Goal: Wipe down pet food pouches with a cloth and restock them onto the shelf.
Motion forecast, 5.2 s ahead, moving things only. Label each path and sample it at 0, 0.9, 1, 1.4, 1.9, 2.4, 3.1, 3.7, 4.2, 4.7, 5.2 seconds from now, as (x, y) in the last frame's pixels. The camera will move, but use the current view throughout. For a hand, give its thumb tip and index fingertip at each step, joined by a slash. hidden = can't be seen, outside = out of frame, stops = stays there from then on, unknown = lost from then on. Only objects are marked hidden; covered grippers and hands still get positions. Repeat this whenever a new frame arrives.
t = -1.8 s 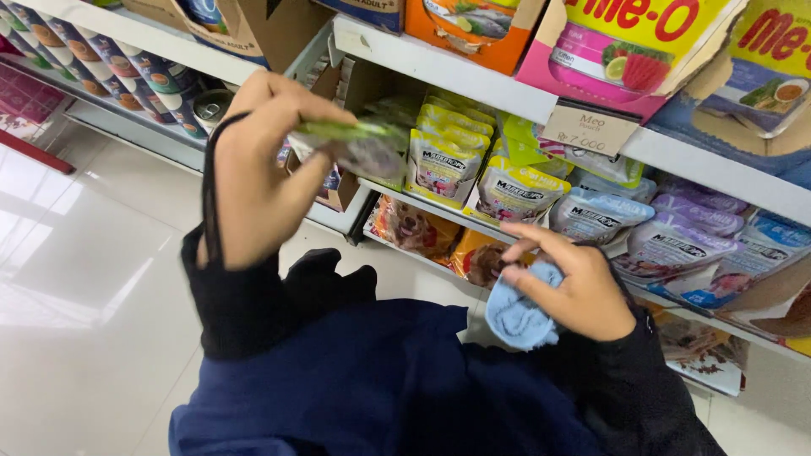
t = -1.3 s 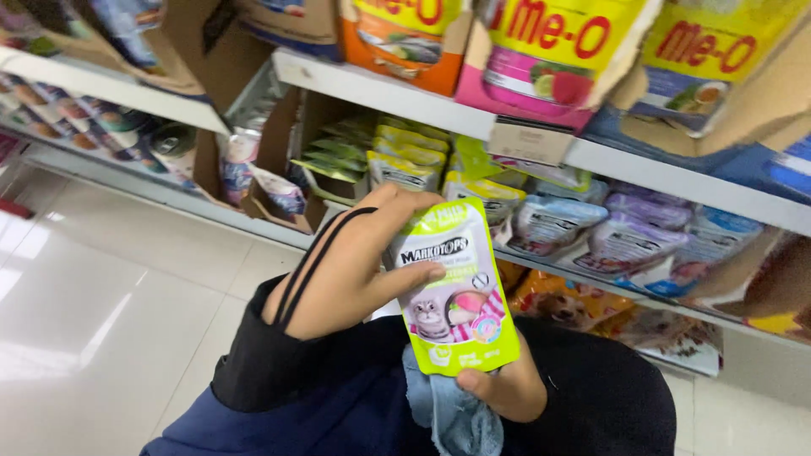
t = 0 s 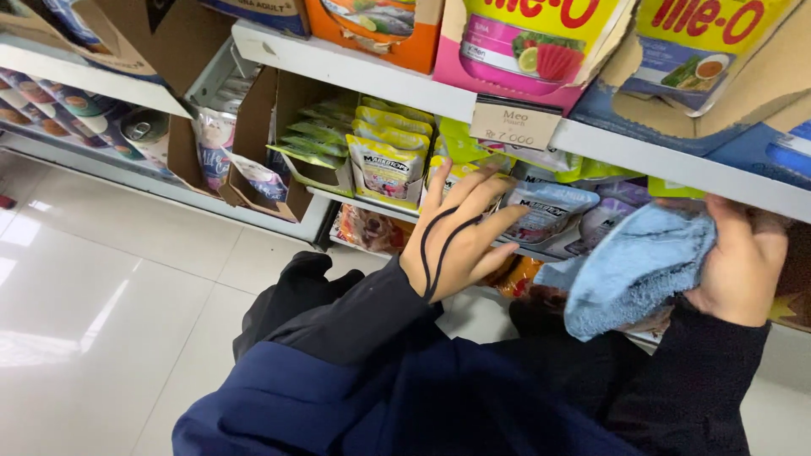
light blue cloth: (630, 269) (562, 309) (557, 311) (559, 309) (400, 332) (336, 285) (519, 438) (531, 413) (544, 411) (643, 353) (616, 280)
bunch of green and yellow pouches: (317, 133) (333, 145) (334, 146) (330, 131) (316, 120) (227, 205) (505, 344) (560, 320) (557, 322) (689, 245) (717, 215)
green Markotops pouch: hidden hidden hidden hidden hidden hidden hidden hidden (541, 254) (480, 275) (472, 287)
left hand: (511, 252)/(521, 209) (312, 152)/(317, 111) (315, 140)/(321, 102) (314, 122)/(326, 101) (286, 148)/(296, 129) (171, 298)/(191, 232) (428, 305)/(442, 277) (481, 273)/(482, 242) (494, 304)/(502, 262) (462, 274)/(474, 249) (461, 287)/(473, 259)
right hand: (714, 192)/(730, 160) (618, 236)/(620, 198) (612, 239)/(610, 205) (616, 244)/(603, 234) (387, 290)/(376, 253) (322, 256)/(319, 210) (514, 391)/(492, 331) (575, 354)/(547, 311) (592, 361)/(575, 305) (755, 276)/(721, 230) (729, 218)/(711, 188)

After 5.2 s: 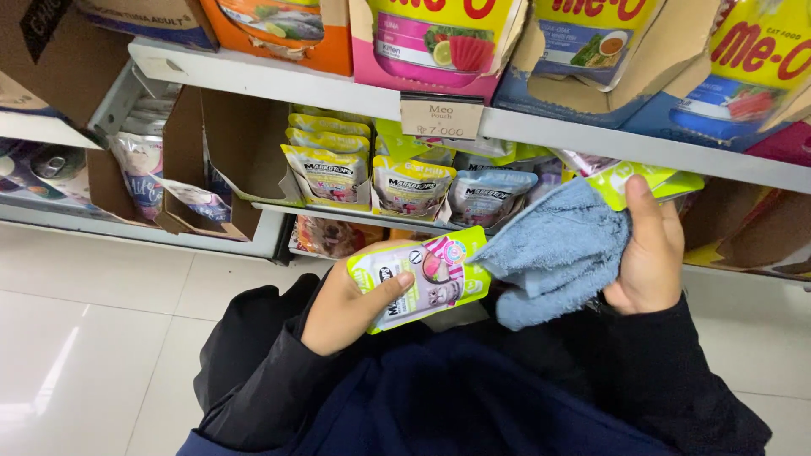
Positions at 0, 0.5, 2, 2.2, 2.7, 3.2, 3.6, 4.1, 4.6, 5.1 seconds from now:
light blue cloth: (555, 251) (535, 232) (461, 330) (493, 287) (470, 360) (459, 303) (474, 300) (439, 344) (470, 318) (365, 378)
bunch of green and yellow pouches: (627, 177) (606, 169) (601, 159) stops
green Markotops pouch: (421, 279) (423, 279) (440, 295) (471, 266) (454, 286) (421, 280) (415, 336) (410, 347) (402, 303) (286, 271)
left hand: (410, 280)/(420, 251) (409, 279)/(402, 249) (408, 279)/(450, 255) (392, 280)/(426, 258) (421, 281)/(423, 246) (367, 281)/(423, 283) (390, 283)/(449, 277) (417, 302)/(457, 279) (362, 308)/(434, 261) (338, 280)/(234, 228)
right hand: (642, 179)/(625, 153) (601, 158)/(670, 126) (475, 255)/(474, 228) (411, 298)/(405, 271) (491, 315)/(487, 253) (385, 385)/(378, 341) (429, 306)/(430, 260) (478, 278)/(469, 249) (491, 267)/(494, 238) (345, 346)/(329, 316)

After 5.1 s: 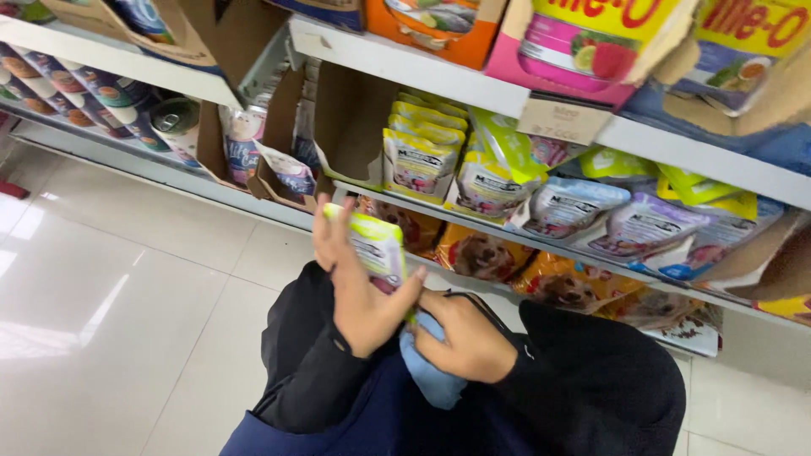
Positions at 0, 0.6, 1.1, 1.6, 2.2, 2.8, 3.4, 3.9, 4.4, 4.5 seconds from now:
light blue cloth: (431, 367) (385, 270) (388, 269) (387, 271) (386, 273) (386, 275) (373, 260) (358, 255) (391, 274) (389, 275)
green Markotops pouch: (374, 251) (319, 145) (358, 110) hidden hidden hidden hidden hidden hidden hidden
left hand: (421, 268)/(343, 201) (353, 195)/(308, 105) (381, 136)/(338, 58) (405, 102)/(383, 45) (397, 82)/(400, 55) (373, 82)/(374, 63) (393, 56)/(391, 27) (399, 73)/(399, 47) (414, 100)/(410, 77) (416, 98)/(410, 72)
right hand: (415, 333)/(402, 301) (360, 239)/(360, 220) (360, 227)/(350, 200) (364, 224)/(352, 190) (363, 222)/(354, 194) (363, 228)/(351, 195) (349, 217)/(354, 189) (342, 218)/(349, 189) (370, 227)/(374, 209) (370, 230)/(376, 212)

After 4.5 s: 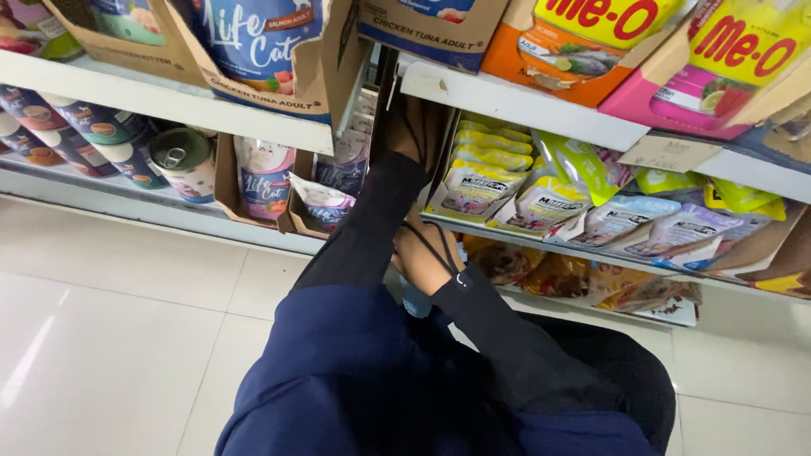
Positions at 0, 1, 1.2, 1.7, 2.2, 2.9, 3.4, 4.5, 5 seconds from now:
light blue cloth: (416, 299) (448, 311) (477, 316) (609, 269) (553, 278) (601, 320) (586, 349) (487, 315) (473, 334)
green Markotops pouch: (669, 181) (669, 181) (669, 181) (669, 181) (669, 181) (597, 211) (497, 239) (470, 270) (459, 274)
left hand: (427, 117)/(418, 90) (450, 240)/(447, 210) (510, 238)/(512, 205) (501, 224)/(512, 206) (524, 251)/(537, 229) (523, 240)/(548, 234) (465, 242)/(508, 219) (446, 269)/(488, 233) (462, 279)/(486, 240)
right hand: (389, 255)/(393, 236) (435, 282)/(433, 254) (467, 275)/(471, 248) (692, 236)/(709, 200) (617, 205)/(654, 176) (663, 257)/(677, 192) (570, 318)/(569, 273) (503, 256)/(525, 226) (498, 265)/(490, 256)

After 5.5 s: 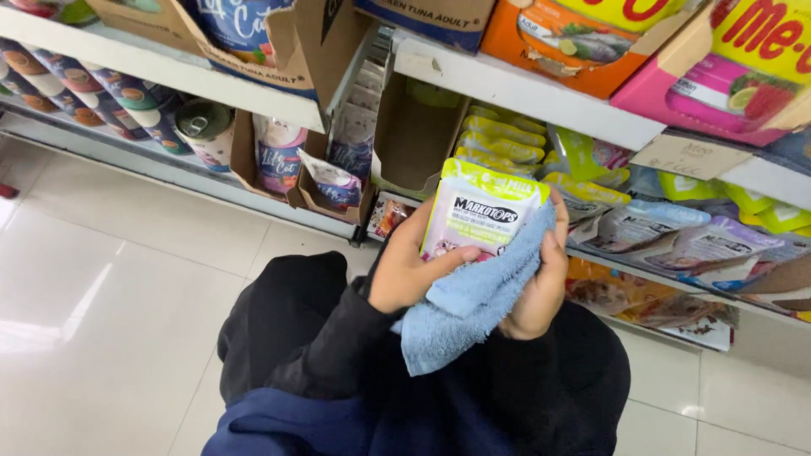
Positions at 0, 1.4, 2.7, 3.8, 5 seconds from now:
light blue cloth: (479, 298) (478, 296) (372, 300) (396, 257) (406, 245)
green Markotops pouch: (482, 225) (491, 245) (437, 250) (433, 65) (453, 65)
left hand: (472, 255)/(469, 197) (456, 267)/(499, 239) (421, 227)/(442, 229) (413, 216)/(398, 157) (421, 204)/(412, 147)
right hand: (553, 235)/(550, 186) (518, 256)/(508, 233) (481, 242)/(455, 225) (456, 57)/(452, 32) (464, 72)/(472, 50)

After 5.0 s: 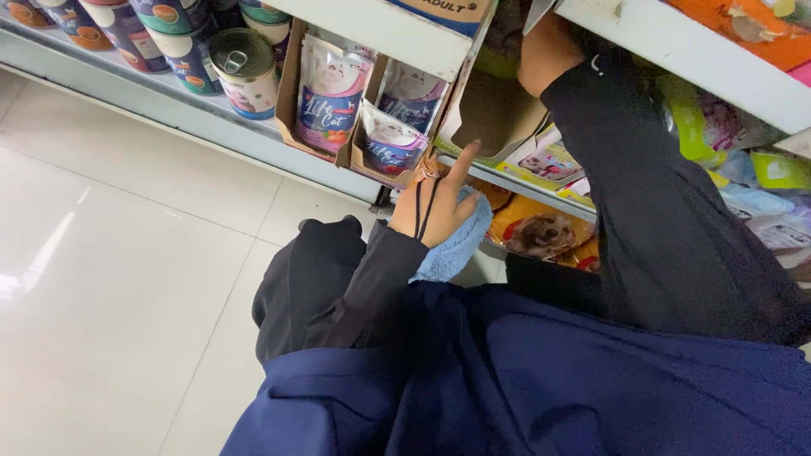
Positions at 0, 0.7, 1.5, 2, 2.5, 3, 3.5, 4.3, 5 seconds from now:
light blue cloth: (456, 241) (551, 278) (587, 292) (559, 322) (571, 284) (570, 284) (548, 294) (575, 301) (564, 287)
green Markotops pouch: (504, 44) (523, 65) stops
green Markotops pouch: (703, 124) (703, 124) (716, 151) (606, 243) (531, 241) (570, 239) (555, 247) (575, 258) (525, 258)
left hand: (476, 198)/(474, 136) (562, 251)/(580, 173) (611, 252)/(636, 192) (532, 198)/(585, 204) (508, 217)/(539, 211) (528, 235)/(576, 249) (510, 236)/(561, 262) (540, 281)/(569, 266) (496, 269)/(539, 271)
right hand: (518, 54)/(530, 30) (675, 186)/(719, 143) (730, 194)/(752, 165) (629, 333)/(633, 306) (575, 302)/(614, 260) (522, 328)/(535, 289) (519, 318)/(537, 291) (555, 319)/(582, 293) (536, 314)/(550, 287)

